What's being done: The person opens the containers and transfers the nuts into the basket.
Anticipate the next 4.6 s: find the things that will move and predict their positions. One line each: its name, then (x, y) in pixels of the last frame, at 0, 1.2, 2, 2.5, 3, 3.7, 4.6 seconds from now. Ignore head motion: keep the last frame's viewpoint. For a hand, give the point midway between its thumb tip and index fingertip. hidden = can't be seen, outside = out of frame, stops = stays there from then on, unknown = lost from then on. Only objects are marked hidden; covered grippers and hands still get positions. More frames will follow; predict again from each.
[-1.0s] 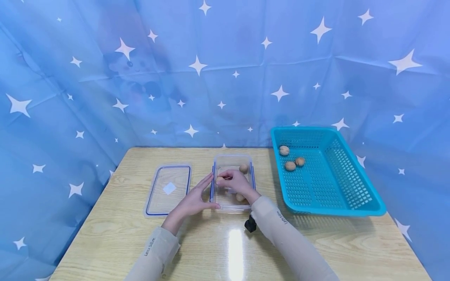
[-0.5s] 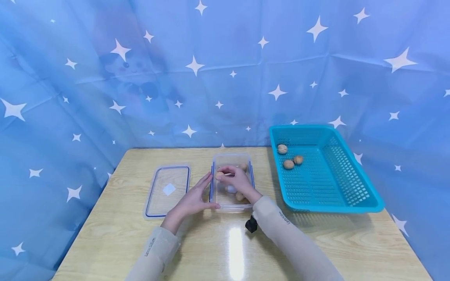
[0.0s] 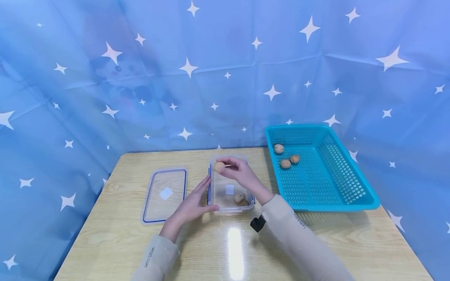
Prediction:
brown walnut: (219, 166) (282, 131) (289, 142) (287, 149) (285, 156) stops
right hand: (224, 164) (289, 130) (296, 140) (295, 148) (295, 151) (295, 139) (277, 131)

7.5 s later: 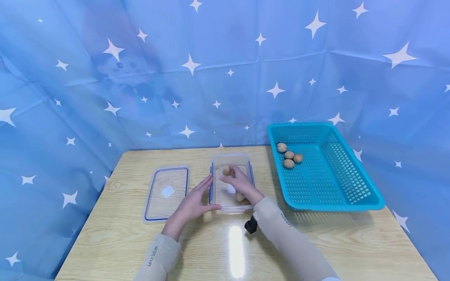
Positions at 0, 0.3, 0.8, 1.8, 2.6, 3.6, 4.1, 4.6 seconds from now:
brown walnut: (226, 172) (220, 172) (220, 173) (218, 182) (218, 173) (252, 139) (277, 135) (294, 138)
right hand: (231, 170) (227, 174) (227, 175) (223, 182) (223, 172) (258, 138) (283, 133) (300, 136)

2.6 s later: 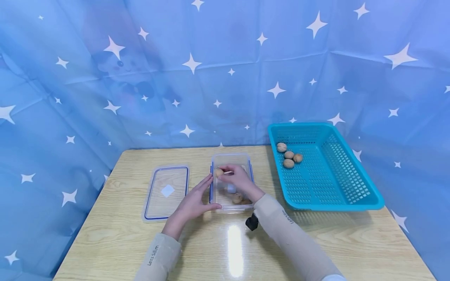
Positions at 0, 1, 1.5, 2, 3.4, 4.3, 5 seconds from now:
brown walnut: (219, 173) (252, 138) (278, 135) (294, 138) (298, 149) (292, 147) (292, 147)
right hand: (224, 172) (258, 138) (283, 133) (300, 136) (305, 149) (307, 139) (301, 133)

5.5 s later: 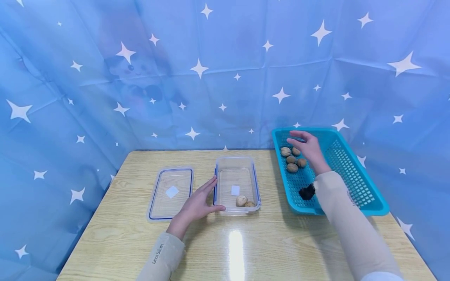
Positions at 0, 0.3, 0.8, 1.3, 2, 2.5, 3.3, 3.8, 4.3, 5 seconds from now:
pale walnut: (241, 201) (241, 201) (241, 201) (241, 201) (241, 201) (234, 202) (223, 203) (223, 201) (223, 195) (234, 167)
right hand: (295, 135) (286, 136) (266, 147) (250, 163) (240, 179) (233, 196) (229, 202) (228, 200) (228, 194) (240, 166)

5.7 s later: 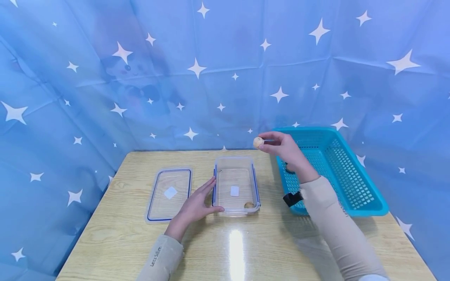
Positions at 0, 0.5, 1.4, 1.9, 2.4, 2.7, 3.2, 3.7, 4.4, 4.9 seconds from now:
pale walnut: (258, 143) (277, 134) (300, 142) (302, 150) (301, 154) (300, 154) (296, 155) stops
right hand: (264, 141) (285, 132) (307, 139) (309, 149) (308, 153) (309, 153) (310, 152) (309, 148) (305, 141) (299, 138)

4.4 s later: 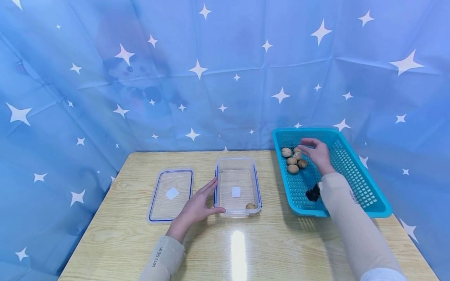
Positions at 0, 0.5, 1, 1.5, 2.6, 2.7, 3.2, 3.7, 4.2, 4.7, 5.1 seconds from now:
small tan walnut: (250, 207) (250, 207) (250, 207) (250, 207) (250, 207) (250, 207) (236, 204) (224, 205) (224, 205) (223, 203) (224, 192)
right hand: (307, 142) (301, 139) (291, 138) (278, 144) (240, 185) (237, 188) (234, 203) (229, 204) (229, 205) (228, 202) (230, 191)

